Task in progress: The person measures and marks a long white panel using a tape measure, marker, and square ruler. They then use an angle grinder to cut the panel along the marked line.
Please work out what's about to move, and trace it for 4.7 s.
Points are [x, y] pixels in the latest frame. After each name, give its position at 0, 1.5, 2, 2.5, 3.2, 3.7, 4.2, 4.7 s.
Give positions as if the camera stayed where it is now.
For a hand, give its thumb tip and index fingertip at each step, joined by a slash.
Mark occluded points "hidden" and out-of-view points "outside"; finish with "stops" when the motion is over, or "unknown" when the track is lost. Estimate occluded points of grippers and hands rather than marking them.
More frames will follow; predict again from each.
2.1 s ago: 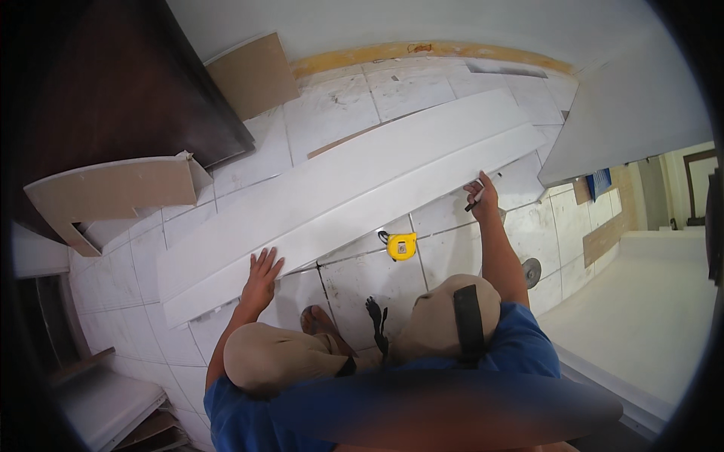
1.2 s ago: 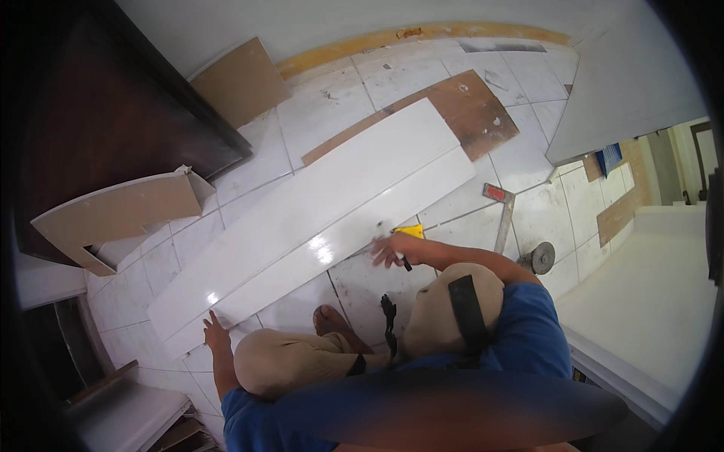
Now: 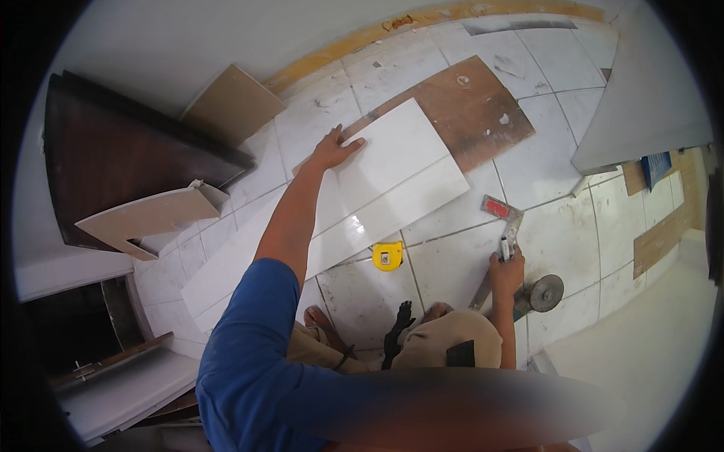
long white panel: [334, 209] [359, 221] stops
white marker pen: [505, 250] [482, 227] [487, 232] [501, 230] [485, 227] [491, 235] stops
metal square ruler with red handle: [510, 234] [440, 170] [441, 160] stops
left hand: [363, 142]/[337, 126] [400, 144]/[398, 126] [402, 130]/[400, 112] [402, 132]/[403, 117] [400, 133]/[399, 118] [399, 134]/[404, 120] stops
right hand: [495, 256]/[516, 246] [467, 228]/[468, 227] [471, 224]/[473, 227] [489, 221]/[486, 225] [475, 217]/[476, 213] [478, 225]/[478, 220] [468, 225]/[471, 222] [469, 225]/[472, 222]

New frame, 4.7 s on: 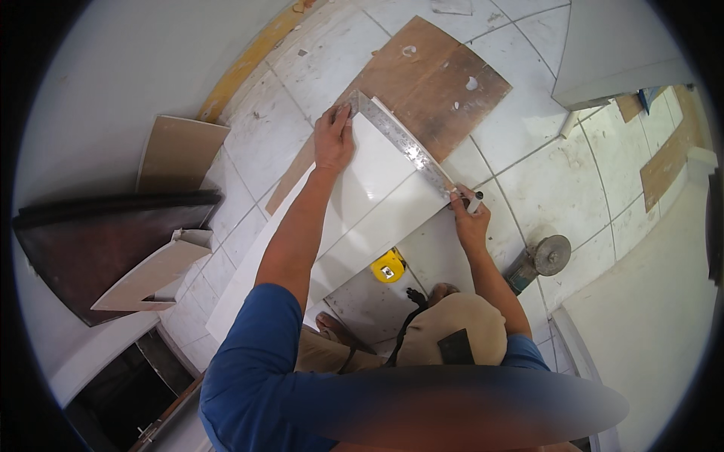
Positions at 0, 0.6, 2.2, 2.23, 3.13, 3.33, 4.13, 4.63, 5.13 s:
white marker pen: [474, 202] [480, 201] [548, 186] [563, 184] [465, 186] [467, 188] [461, 119] [476, 142] [430, 127]
black marker cap: hidden hidden [428, 218] [417, 222] [359, 104] [359, 105] [368, 105] stops
left hand: [348, 122]/[349, 105] [351, 120]/[351, 106] [427, 231]/[422, 232] [420, 227]/[416, 227] [364, 108]/[356, 99] [366, 110]/[358, 99] stops
right hand: [452, 195]/[455, 190] [457, 193]/[460, 184] [565, 174]/[547, 175] [569, 173]/[551, 172] [448, 179]/[456, 168] [449, 179]/[458, 168] [452, 113]/[452, 104] [467, 137]/[466, 127] [421, 130]/[422, 116]

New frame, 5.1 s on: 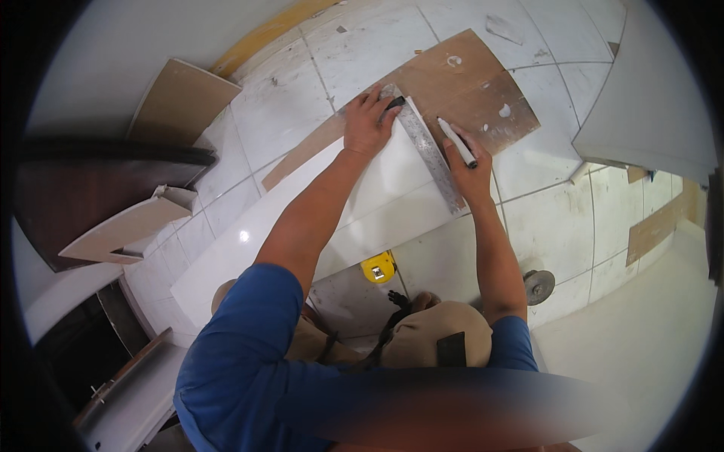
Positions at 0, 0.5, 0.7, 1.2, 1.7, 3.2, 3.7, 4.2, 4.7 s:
white marker pen: [457, 142] [431, 118] [431, 117] [437, 121] [467, 177] [513, 218] [476, 213] [469, 223] [467, 221]
black marker cap: [395, 103] [399, 103] [400, 104] [400, 103] [401, 102] [342, 185] [369, 206] [377, 200] [260, 240]
metal square ruler with red handle: [424, 147] [427, 148] [427, 149] [430, 150] [430, 148] [518, 191] [506, 235] stops
left hand: [397, 111]/[392, 97] [400, 112]/[394, 99] [401, 112]/[395, 100] [400, 112]/[395, 99] [402, 111]/[396, 98] [348, 193]/[347, 180] [374, 215]/[372, 201] [382, 210]/[383, 203] [272, 245]/[263, 245]
right hand: [448, 143]/[452, 129] [421, 121]/[424, 107] [421, 118]/[422, 105] [429, 126]/[429, 111] [461, 183]/[459, 168] [499, 207]/[518, 202] [471, 209]/[476, 194] [462, 216]/[459, 215] [453, 214]/[452, 212]

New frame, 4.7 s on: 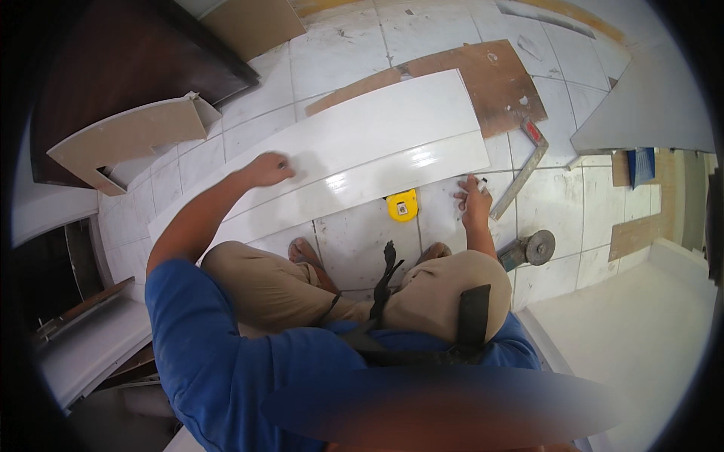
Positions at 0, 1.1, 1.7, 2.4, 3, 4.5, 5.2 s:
long white panel: [328, 160] [349, 128] [362, 132] stops
yellow tape measure: [402, 205] [402, 205] [401, 206] [365, 184] [354, 209] [343, 204] [341, 190]
white marker pen: [481, 185] [544, 146] [414, 192] [401, 177] [398, 187] [432, 163] [487, 129]
left hand: [294, 170]/[282, 171] [301, 192]/[313, 199] [345, 166]/[350, 157] [369, 204]/[375, 175] [370, 195]/[368, 199] [369, 183]/[367, 195] [364, 170]/[353, 177]
right hand: [471, 175]/[467, 178] [538, 130]/[534, 133] [403, 227]/[405, 189] [377, 176]/[379, 183] [378, 184]/[380, 186] [415, 161]/[417, 161] [475, 115]/[473, 126]

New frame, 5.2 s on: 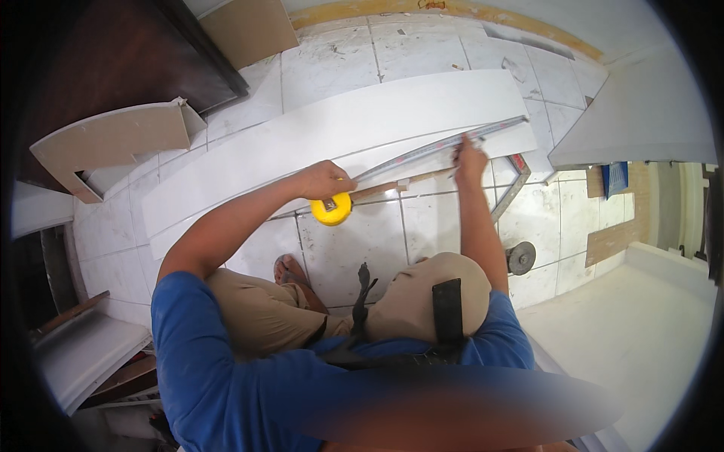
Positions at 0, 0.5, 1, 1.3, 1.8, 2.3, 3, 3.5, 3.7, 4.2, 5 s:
yellow tape measure: [331, 207] [315, 198] [265, 199] [267, 206] [253, 204] [250, 207] [250, 206] [249, 206] [249, 205] [251, 218] [299, 255]
white marker pen: [469, 147] [487, 138] [437, 98] [360, 100] [322, 142] [298, 154] [294, 161] [294, 162] [295, 163] [298, 149] [330, 138]
left hand: [353, 187]/[341, 194] [333, 179]/[321, 183] [285, 178]/[278, 187] [289, 182]/[280, 192] [274, 181]/[265, 191] [268, 186]/[259, 190] [269, 185]/[259, 190] [270, 186]/[259, 190] [270, 186]/[259, 190] [280, 202]/[274, 208] [328, 246]/[320, 245]
right hand: [459, 134]/[456, 144] [484, 124]/[479, 132] [430, 79]/[425, 101] [344, 108]/[344, 109] [309, 148]/[309, 145] [286, 166]/[288, 162] [283, 173]/[283, 168] [284, 174]/[284, 169] [284, 175]/[284, 168] [283, 157]/[285, 153] [313, 135]/[315, 139]

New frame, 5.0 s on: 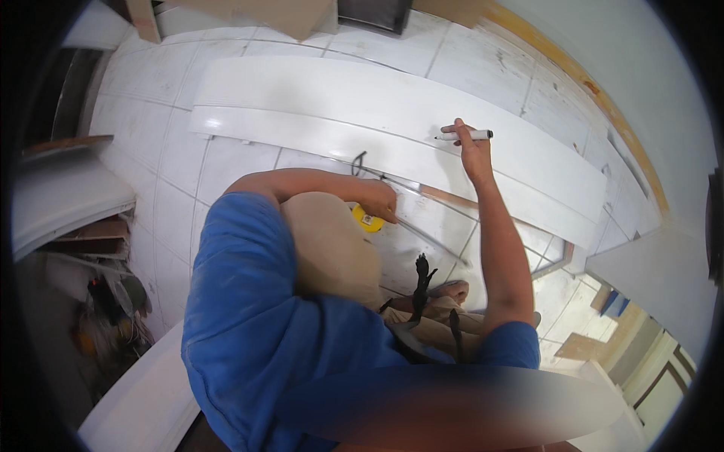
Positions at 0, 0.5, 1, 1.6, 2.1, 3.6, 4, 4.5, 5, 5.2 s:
white marker pen: [465, 136] [568, 247] [574, 262] [580, 280] [504, 139] [433, 184] [438, 169] [436, 169] [475, 121] [457, 103]
metal square ruler with red handle: [551, 267] [551, 267] [544, 272] [576, 277] [485, 140] [430, 115] [428, 108] stops
left hand: [393, 223]/[380, 215] [402, 224]/[392, 212] [298, 138]/[300, 160] [325, 143]/[330, 159] [399, 110]/[386, 86] [415, 87]/[414, 71] [415, 81]/[411, 67] stops
right hand: [455, 123]/[447, 125] [565, 253]/[568, 257] [537, 264]/[536, 274] [572, 266]/[573, 272] [484, 137]/[482, 148] [422, 179]/[432, 170] [425, 167]/[435, 168] [424, 166]/[430, 169] [469, 108]/[465, 111] [449, 98]/[451, 93]

